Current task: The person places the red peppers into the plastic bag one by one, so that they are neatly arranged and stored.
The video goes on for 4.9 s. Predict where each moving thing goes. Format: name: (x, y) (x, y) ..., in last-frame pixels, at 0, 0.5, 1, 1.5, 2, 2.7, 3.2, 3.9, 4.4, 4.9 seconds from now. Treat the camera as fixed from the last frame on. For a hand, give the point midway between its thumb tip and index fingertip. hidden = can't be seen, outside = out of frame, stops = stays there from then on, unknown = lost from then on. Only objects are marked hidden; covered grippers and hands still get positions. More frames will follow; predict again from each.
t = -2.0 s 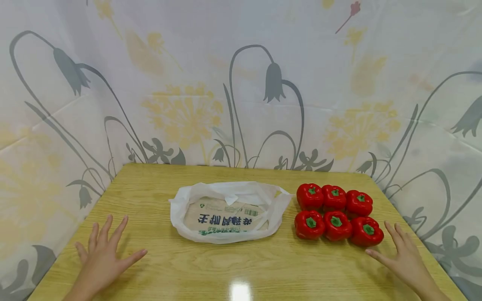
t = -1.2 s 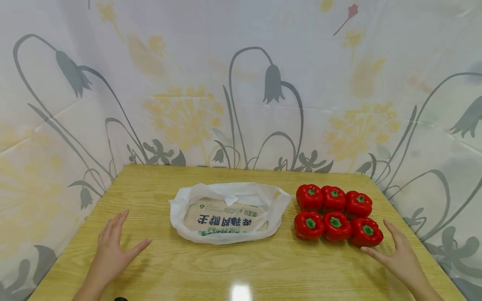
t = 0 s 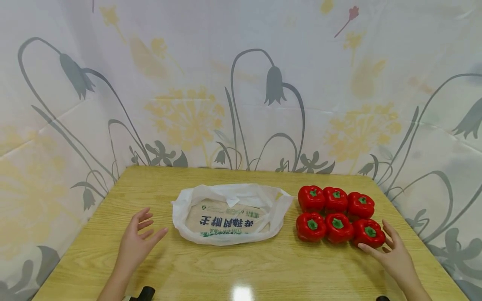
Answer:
red bell pepper: (368, 233) (368, 233) (368, 233) (369, 233) (369, 232) (369, 231) (373, 230) (375, 225) (371, 221) (364, 219)
left hand: (162, 217) (168, 212) (180, 210) (182, 209) stops
right hand: (374, 229) (371, 229) (371, 229) (370, 228) (371, 228) (372, 227) (375, 224) (378, 221) (373, 216) (366, 214)

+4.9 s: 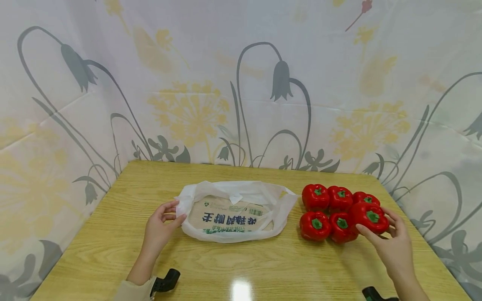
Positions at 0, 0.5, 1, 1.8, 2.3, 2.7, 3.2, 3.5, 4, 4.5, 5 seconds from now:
red bell pepper: (369, 219) (361, 218) (353, 216) (340, 214) (333, 213) (327, 212) (318, 211) (313, 209) (304, 208) (296, 209) (286, 208)
right hand: (371, 214) (362, 212) (355, 210) (343, 206) (336, 206) (330, 206) (321, 204) (315, 204) (309, 202) (299, 204) (289, 203)

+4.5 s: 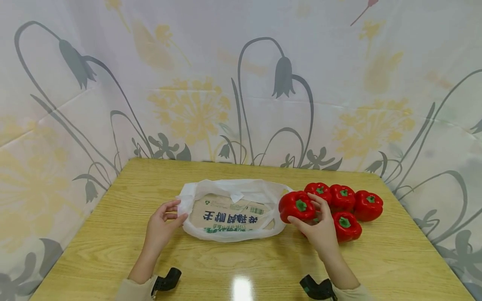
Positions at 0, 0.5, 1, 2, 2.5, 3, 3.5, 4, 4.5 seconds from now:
red bell pepper: (297, 208) (287, 208) (279, 206) (261, 203) (254, 199) (245, 195) (238, 190) (229, 187) (223, 186)
right hand: (300, 203) (291, 202) (282, 201) (264, 199) (257, 195) (247, 191) (239, 186) (231, 183) (225, 182)

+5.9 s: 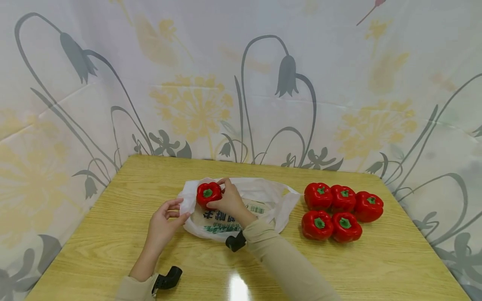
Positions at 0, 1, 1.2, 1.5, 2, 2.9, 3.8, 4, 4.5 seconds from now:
right hand: (215, 193) (224, 193) (225, 194) (228, 197) (235, 205) (263, 211) (291, 214) (296, 215) (310, 216)

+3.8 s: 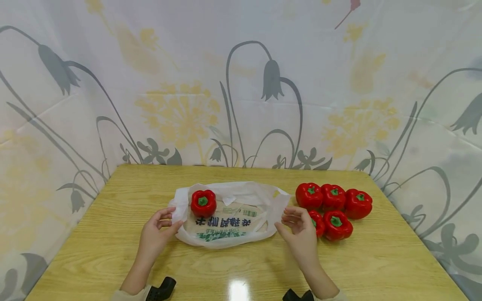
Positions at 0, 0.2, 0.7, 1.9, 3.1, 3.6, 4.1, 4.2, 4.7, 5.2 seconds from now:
right hand: (282, 215) (287, 216) (301, 217) (327, 217) (339, 221) (339, 222) (339, 222) (339, 222) (340, 221) (342, 217)

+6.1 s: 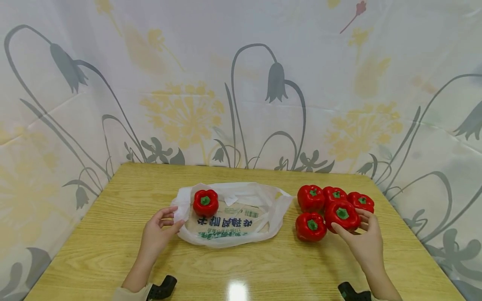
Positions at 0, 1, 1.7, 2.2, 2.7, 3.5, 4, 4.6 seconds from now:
red bell pepper: (343, 217) (331, 211) (320, 207) (309, 206) (297, 208) (278, 210) (269, 211) (257, 210)
right hand: (345, 214) (335, 208) (324, 205) (313, 204) (302, 205) (283, 207) (273, 208) (261, 207)

